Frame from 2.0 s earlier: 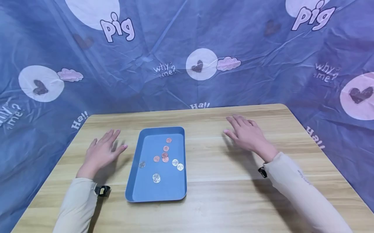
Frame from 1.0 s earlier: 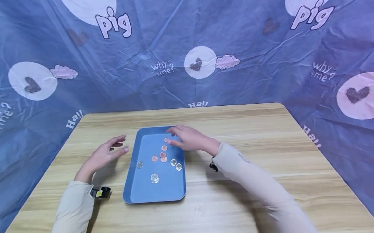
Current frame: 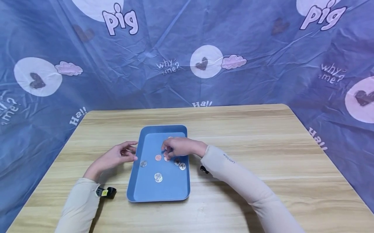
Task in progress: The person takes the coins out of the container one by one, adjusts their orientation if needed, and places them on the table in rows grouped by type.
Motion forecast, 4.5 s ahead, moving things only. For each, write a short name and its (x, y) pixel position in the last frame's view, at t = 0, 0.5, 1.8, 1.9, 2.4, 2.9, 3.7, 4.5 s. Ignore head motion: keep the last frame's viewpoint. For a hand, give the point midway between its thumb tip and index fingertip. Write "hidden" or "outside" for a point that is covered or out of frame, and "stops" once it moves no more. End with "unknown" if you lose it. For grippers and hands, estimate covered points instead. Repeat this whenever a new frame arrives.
copper coin: (167, 155) (167, 155) (167, 155) (168, 154) (180, 144) (199, 135) (208, 135) (208, 136)
right hand: (167, 156) (168, 155) (171, 157) (171, 155) (184, 146) (203, 137) (212, 137) (213, 137)

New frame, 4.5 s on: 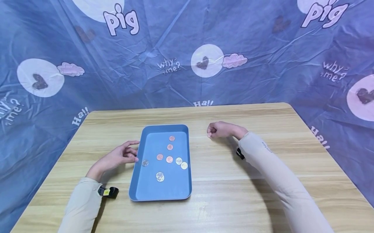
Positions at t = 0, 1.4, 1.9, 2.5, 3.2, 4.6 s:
right hand: (214, 136) (208, 133) (195, 131) (175, 145) (173, 159) (174, 163)

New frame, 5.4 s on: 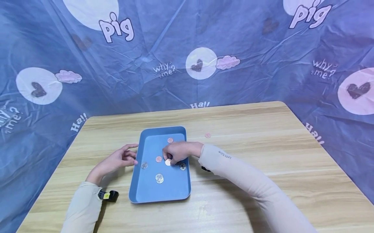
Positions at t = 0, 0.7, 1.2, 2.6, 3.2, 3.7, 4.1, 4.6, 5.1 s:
copper coin: (168, 162) (168, 163) (168, 163) (170, 150) (177, 143) (186, 136) (194, 133) (201, 130) (208, 131)
right hand: (172, 164) (171, 165) (171, 165) (173, 152) (180, 145) (189, 137) (198, 134) (206, 132) (213, 133)

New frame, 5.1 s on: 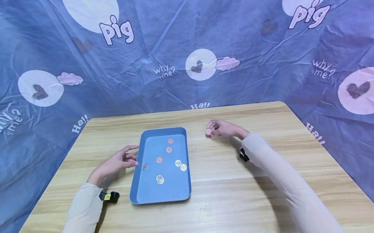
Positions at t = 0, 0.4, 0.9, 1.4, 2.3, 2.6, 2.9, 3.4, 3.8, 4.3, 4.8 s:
copper coin: (209, 131) (211, 132) (215, 134) stops
right hand: (213, 133) (217, 135) (218, 136) (222, 137) (221, 135) (222, 135) (221, 130) (216, 123) (205, 123) (189, 136) (177, 148)

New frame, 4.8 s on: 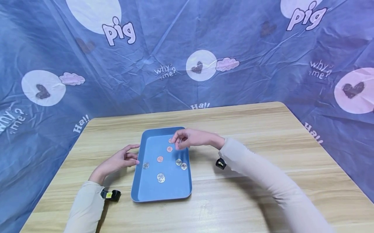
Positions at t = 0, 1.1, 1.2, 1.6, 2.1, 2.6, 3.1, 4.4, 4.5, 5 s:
right hand: (178, 147) (161, 173) (161, 173) (160, 177) (162, 179) (161, 180) stops

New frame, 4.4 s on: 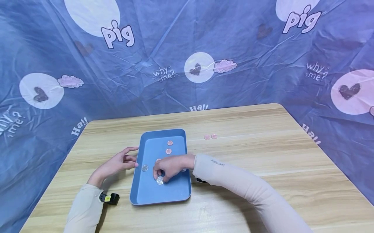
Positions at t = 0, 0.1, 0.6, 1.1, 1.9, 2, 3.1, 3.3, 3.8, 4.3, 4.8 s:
silver coin: (160, 181) (160, 181) (160, 181) (160, 181) (160, 181) (160, 181) (162, 173) (166, 168) (175, 160) (179, 156) (192, 145)
right hand: (163, 183) (163, 183) (163, 183) (163, 182) (163, 183) (163, 183) (166, 176) (170, 170) (180, 162) (184, 158) (197, 148)

